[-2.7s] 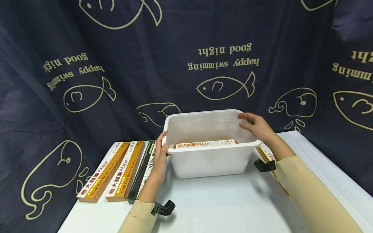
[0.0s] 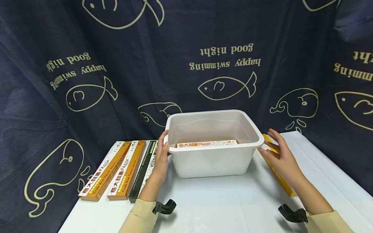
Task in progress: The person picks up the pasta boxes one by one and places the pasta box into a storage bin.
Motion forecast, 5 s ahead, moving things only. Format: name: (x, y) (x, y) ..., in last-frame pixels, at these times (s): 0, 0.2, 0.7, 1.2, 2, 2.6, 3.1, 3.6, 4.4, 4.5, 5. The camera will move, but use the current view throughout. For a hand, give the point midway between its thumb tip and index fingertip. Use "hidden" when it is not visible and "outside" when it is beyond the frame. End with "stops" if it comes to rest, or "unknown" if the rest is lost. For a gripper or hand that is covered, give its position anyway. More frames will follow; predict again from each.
yellow and white pasta box: (276, 166) (276, 166) (276, 166) (276, 166) (279, 164) (280, 164) (281, 163) (283, 162) (288, 157) stops
right hand: (266, 139) (272, 144) (282, 153) (288, 161) (289, 171) (291, 178) (296, 176) (298, 172) (306, 164) (307, 162) (311, 162)

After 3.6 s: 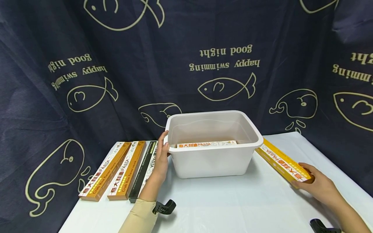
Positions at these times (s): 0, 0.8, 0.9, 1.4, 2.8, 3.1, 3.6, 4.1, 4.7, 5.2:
yellow and white pasta box: (282, 162) (286, 157) (287, 156) (288, 156) (290, 143) (292, 138) (294, 131) (290, 126) (281, 126) (271, 130)
right hand: (298, 173) (305, 164) (306, 163) (311, 162) (323, 153) (331, 149) (336, 142) (333, 137) (324, 133) (317, 130)

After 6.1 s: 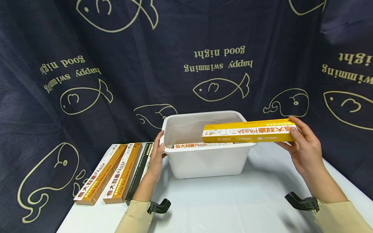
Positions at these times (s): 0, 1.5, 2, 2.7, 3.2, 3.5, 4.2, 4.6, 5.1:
yellow and white pasta box: (249, 131) (233, 135) (227, 139) (218, 141) (218, 142) hidden hidden hidden hidden
right hand: (292, 122) (266, 119) (254, 123) (244, 129) (243, 132) (242, 133) (247, 128) (249, 131) (250, 133)

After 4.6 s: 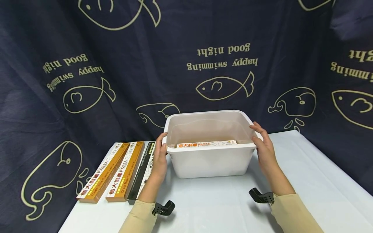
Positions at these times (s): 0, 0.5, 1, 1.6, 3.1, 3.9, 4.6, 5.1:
left hand: (167, 139) (166, 139) (166, 139) (158, 146) (143, 179) (144, 188) (142, 186) (140, 182)

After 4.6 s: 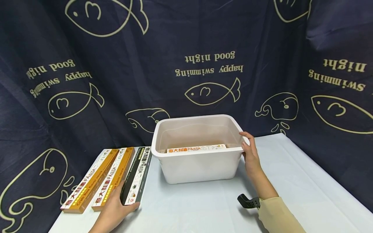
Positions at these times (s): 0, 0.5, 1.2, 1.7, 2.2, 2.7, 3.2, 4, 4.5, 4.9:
black and white pasta box: (136, 174) (135, 173) (130, 170) (128, 170) (126, 170) (125, 170) (121, 166) (118, 148) (130, 143) (139, 142)
left hand: (131, 193) (129, 188) (116, 182) (113, 182) (109, 181) (107, 181) (99, 178) (92, 167) (100, 162) (108, 158)

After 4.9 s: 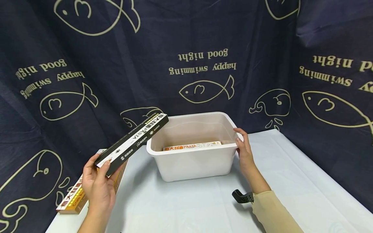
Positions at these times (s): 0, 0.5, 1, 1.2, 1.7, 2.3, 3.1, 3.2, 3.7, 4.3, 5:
black and white pasta box: (133, 141) (141, 138) (146, 134) (148, 133) (151, 132) (158, 130) (171, 136) (172, 136) (178, 138) (184, 136) (192, 145)
left hand: (103, 158) (108, 149) (112, 142) (114, 140) (117, 136) (125, 128) (144, 125) (146, 126) (153, 126) (157, 126) (158, 127)

